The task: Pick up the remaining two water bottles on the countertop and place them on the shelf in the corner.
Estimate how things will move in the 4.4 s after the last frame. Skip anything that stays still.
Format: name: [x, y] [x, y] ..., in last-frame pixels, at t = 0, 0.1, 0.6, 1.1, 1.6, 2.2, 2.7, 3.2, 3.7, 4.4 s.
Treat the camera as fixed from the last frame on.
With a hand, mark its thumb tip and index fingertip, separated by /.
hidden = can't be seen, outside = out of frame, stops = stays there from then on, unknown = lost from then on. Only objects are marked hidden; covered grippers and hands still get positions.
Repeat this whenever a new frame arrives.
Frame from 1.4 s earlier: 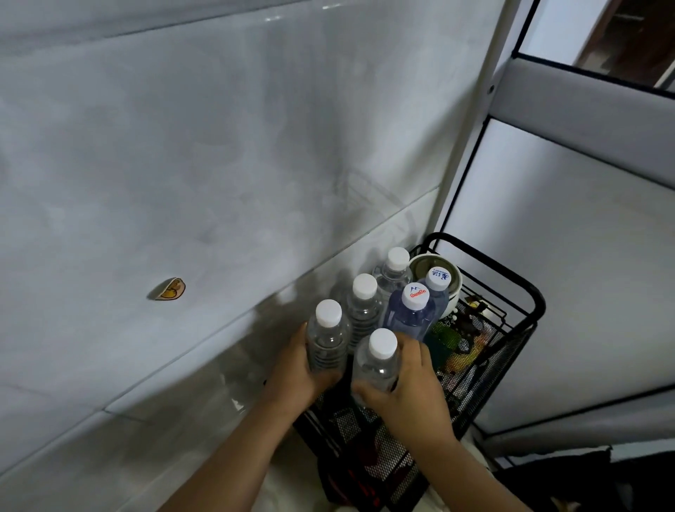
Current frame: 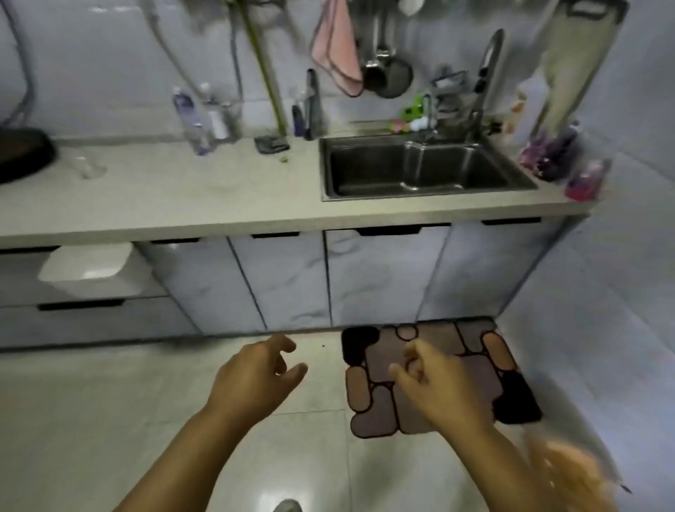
purple-tinted water bottle with red logo cap: [193, 122] [193, 122] [193, 122] [193, 122] [193, 122] [193, 122] [160, 118] [149, 115] [171, 133] [222, 232]
clear water bottle with white label: [216, 116] [216, 116] [216, 116] [216, 116] [216, 116] [216, 116] [199, 126] [204, 137] [222, 151] [273, 294]
left hand: [304, 360]/[294, 343] [228, 340]/[219, 330] [148, 249]/[142, 244] [168, 184]/[161, 186] [148, 159]/[145, 162] [164, 120]/[154, 114] [168, 120]/[159, 111] [157, 116]/[149, 106] [175, 130]/[177, 123] [219, 240]/[244, 218]
right hand: [385, 359]/[396, 347] [306, 328]/[318, 318] [194, 224]/[204, 220] [195, 166]/[200, 163] [184, 156]/[193, 155] [183, 118]/[195, 110] [176, 113]/[191, 98] [178, 120]/[192, 105] [188, 125]/[206, 114] [234, 256]/[263, 245]

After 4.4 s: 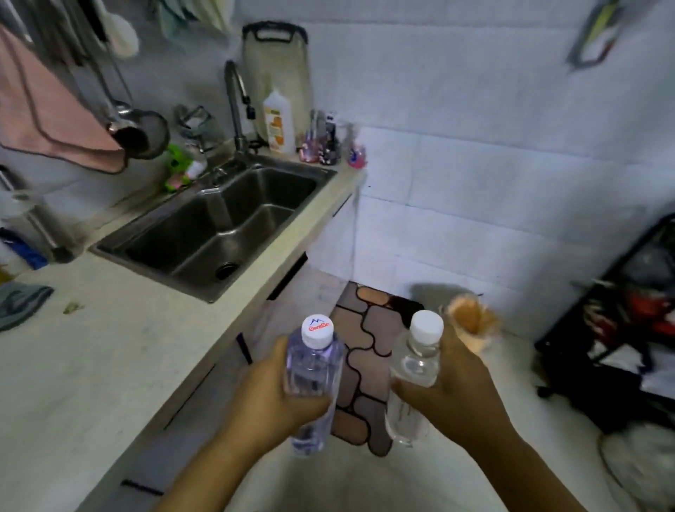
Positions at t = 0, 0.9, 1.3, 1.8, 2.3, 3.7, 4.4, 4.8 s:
purple-tinted water bottle with red logo cap: [312, 385] outside outside outside outside outside outside outside
clear water bottle with white label: [412, 378] outside outside outside outside outside outside outside
left hand: [326, 395]/[315, 344] outside outside outside outside outside outside outside
right hand: [389, 379]/[408, 334] outside outside outside outside outside outside outside

